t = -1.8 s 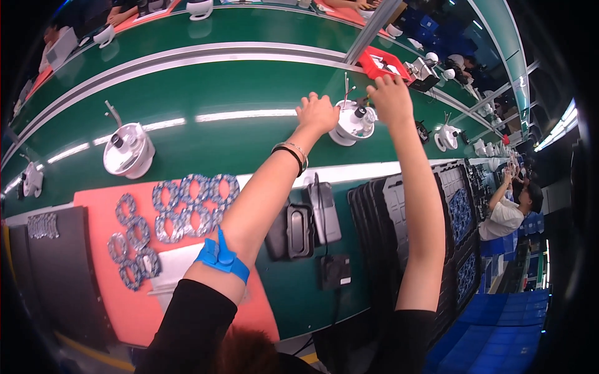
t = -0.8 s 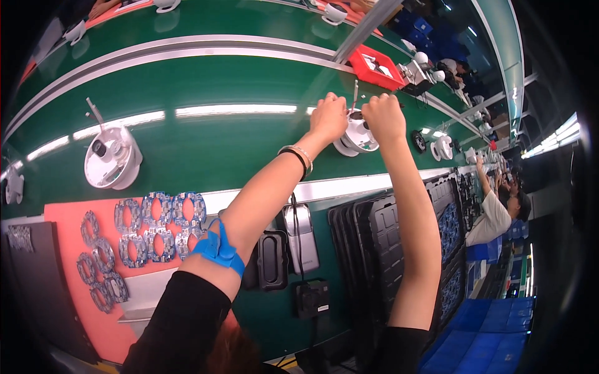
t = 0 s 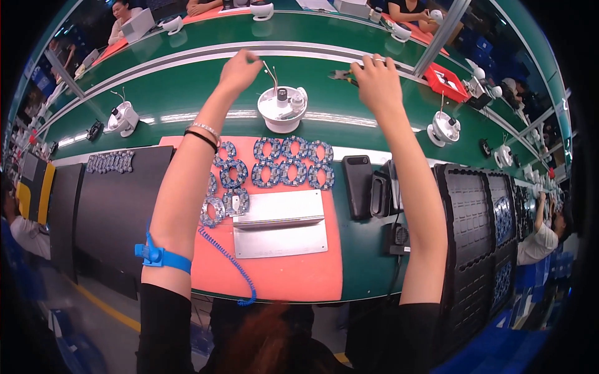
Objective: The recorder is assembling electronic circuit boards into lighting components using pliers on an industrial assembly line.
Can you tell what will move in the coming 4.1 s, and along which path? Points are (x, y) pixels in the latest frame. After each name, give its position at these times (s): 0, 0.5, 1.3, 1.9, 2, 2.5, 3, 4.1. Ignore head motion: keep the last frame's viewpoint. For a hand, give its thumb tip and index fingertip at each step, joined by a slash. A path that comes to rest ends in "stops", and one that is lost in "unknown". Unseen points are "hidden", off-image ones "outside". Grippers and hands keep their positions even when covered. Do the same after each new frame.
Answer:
black and yellow cutting pliers: (347, 77) (306, 89) (321, 80) (385, 109) (376, 106) (409, 124) (394, 116) (413, 119)
left hand: (262, 63)/(253, 59) (282, 96)/(274, 99) (288, 74)/(283, 80) (187, 325)/(186, 324) (185, 325)/(186, 327) (197, 310)/(202, 316) (220, 228)/(220, 237) (220, 198)/(204, 180)
right hand: (364, 77)/(359, 66) (323, 91)/(315, 82) (337, 81)/(329, 72) (356, 109)/(363, 87) (347, 109)/(355, 90) (386, 122)/(393, 107) (372, 116)/(379, 101) (389, 119)/(395, 103)

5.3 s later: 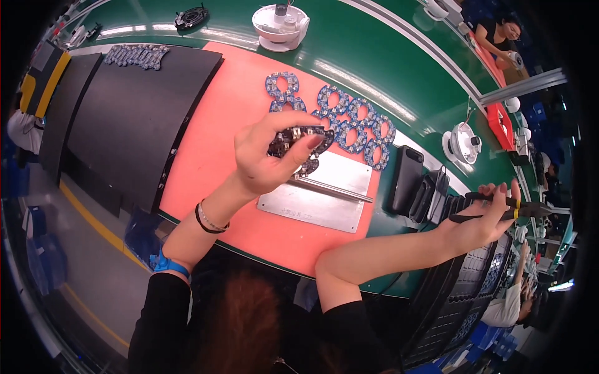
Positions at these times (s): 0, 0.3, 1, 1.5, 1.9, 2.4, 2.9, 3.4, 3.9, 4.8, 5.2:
black and yellow cutting pliers: (513, 196) (516, 206) (516, 210) (517, 208) (518, 207) (518, 210) (518, 210) (518, 207) (511, 199) (427, 82) (432, 88)
blue double-ring circuit board: (301, 148) (312, 146) (306, 154) (307, 135) (285, 119) (302, 135) (304, 133) (301, 135) (241, 114) stops
left hand: (313, 136)/(306, 110) (326, 143)/(322, 123) (310, 154)/(307, 130) (314, 106)/(316, 95) (296, 82)/(300, 79) (307, 101)/(314, 95) (309, 103)/(320, 94) (302, 98)/(310, 92) (240, 89)/(238, 76) (391, 64)/(391, 57) (409, 66)/(408, 63)

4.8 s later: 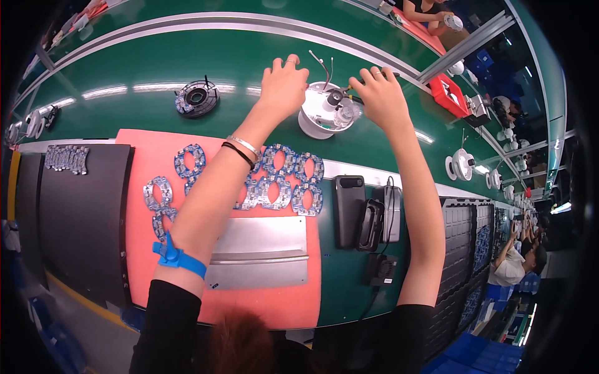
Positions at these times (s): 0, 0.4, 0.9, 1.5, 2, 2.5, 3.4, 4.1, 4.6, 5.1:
black and yellow cutting pliers: (348, 93) (355, 96) (370, 101) (398, 101) (424, 143) (356, 157) (394, 195) (383, 228) (391, 230) (387, 223)
left hand: (303, 87)/(302, 79) (323, 83)/(321, 80) (334, 91)/(338, 85) (355, 87)/(348, 84) (169, 356)/(164, 356) (166, 325)/(164, 319) (187, 301)/(182, 302) (209, 286)/(204, 280) (204, 271)/(202, 267) (204, 259)/(203, 254)
right hand: (366, 92)/(358, 84) (372, 95)/(365, 88) (386, 103)/(379, 94) (406, 110)/(406, 97) (395, 140)/(412, 114) (327, 161)/(342, 135) (362, 188)/(381, 158) (341, 209)/(367, 179) (354, 215)/(372, 184) (354, 211)/(374, 180)

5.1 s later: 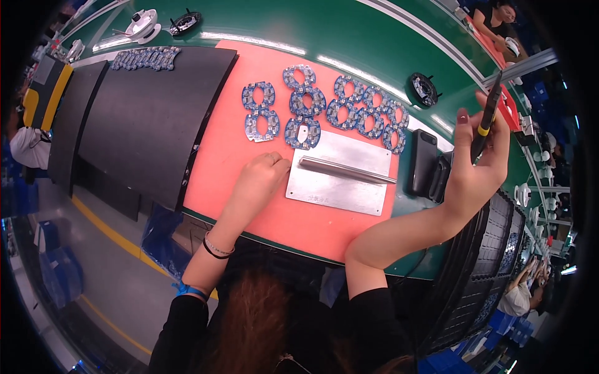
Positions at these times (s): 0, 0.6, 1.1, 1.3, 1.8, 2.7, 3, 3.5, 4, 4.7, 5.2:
black and yellow cutting pliers: (485, 128) (468, 112) (461, 113) (457, 112) (478, 121) (471, 115) (467, 113) (468, 114) (463, 109) (463, 108) (481, 126)
blue double-ring circuit board: (260, 110) (260, 110) (260, 110) (260, 110) (260, 110) (260, 110) (263, 105) (287, 84) stops
blue double-ring circuit board: (303, 90) (303, 90) (303, 90) (300, 90) (308, 89) (236, 129) (232, 117) (256, 82) stops
blue double-ring circuit board: (304, 119) (304, 119) (304, 119) (304, 119) (304, 119) (304, 119) (304, 119) (304, 119) (315, 108) (320, 95) (323, 97)
left hand: (284, 171)/(284, 167) (178, 253)/(176, 245) (309, 109)/(308, 82) (326, 103)/(319, 73) (312, 90)/(311, 80) (244, 129)/(244, 113) (269, 122)/(258, 99) (286, 100)/(282, 77) (316, 111)/(310, 98) (321, 98)/(316, 86) (305, 95)/(313, 80)
right hand: (465, 116)/(479, 96) (456, 107)/(468, 85) (440, 110)/(458, 87) (440, 110)/(457, 88) (458, 116)/(476, 103) (453, 111)/(469, 97) (450, 111)/(466, 95) (451, 113)/(469, 96) (446, 107)/(463, 90) (447, 107)/(467, 91) (472, 133)/(497, 123)

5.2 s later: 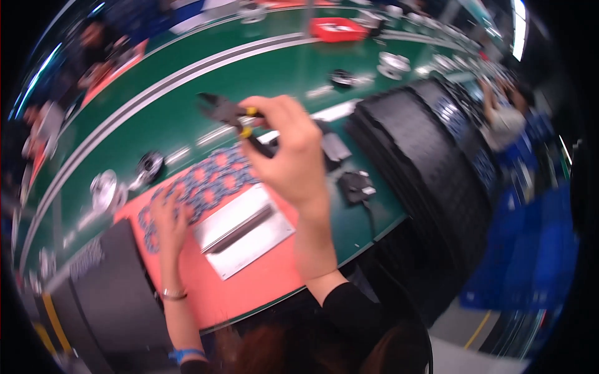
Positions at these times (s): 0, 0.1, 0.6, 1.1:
black and yellow cutting pliers: (245, 122) (301, 110) (477, 103) (437, 119)
left hand: (181, 205)/(176, 191) (173, 205)/(172, 192) (164, 218)/(171, 211) (156, 232)/(162, 228)
right hand: (251, 132)/(250, 104) (297, 121)/(308, 94) (471, 104)/(476, 105) (439, 126)/(438, 113)

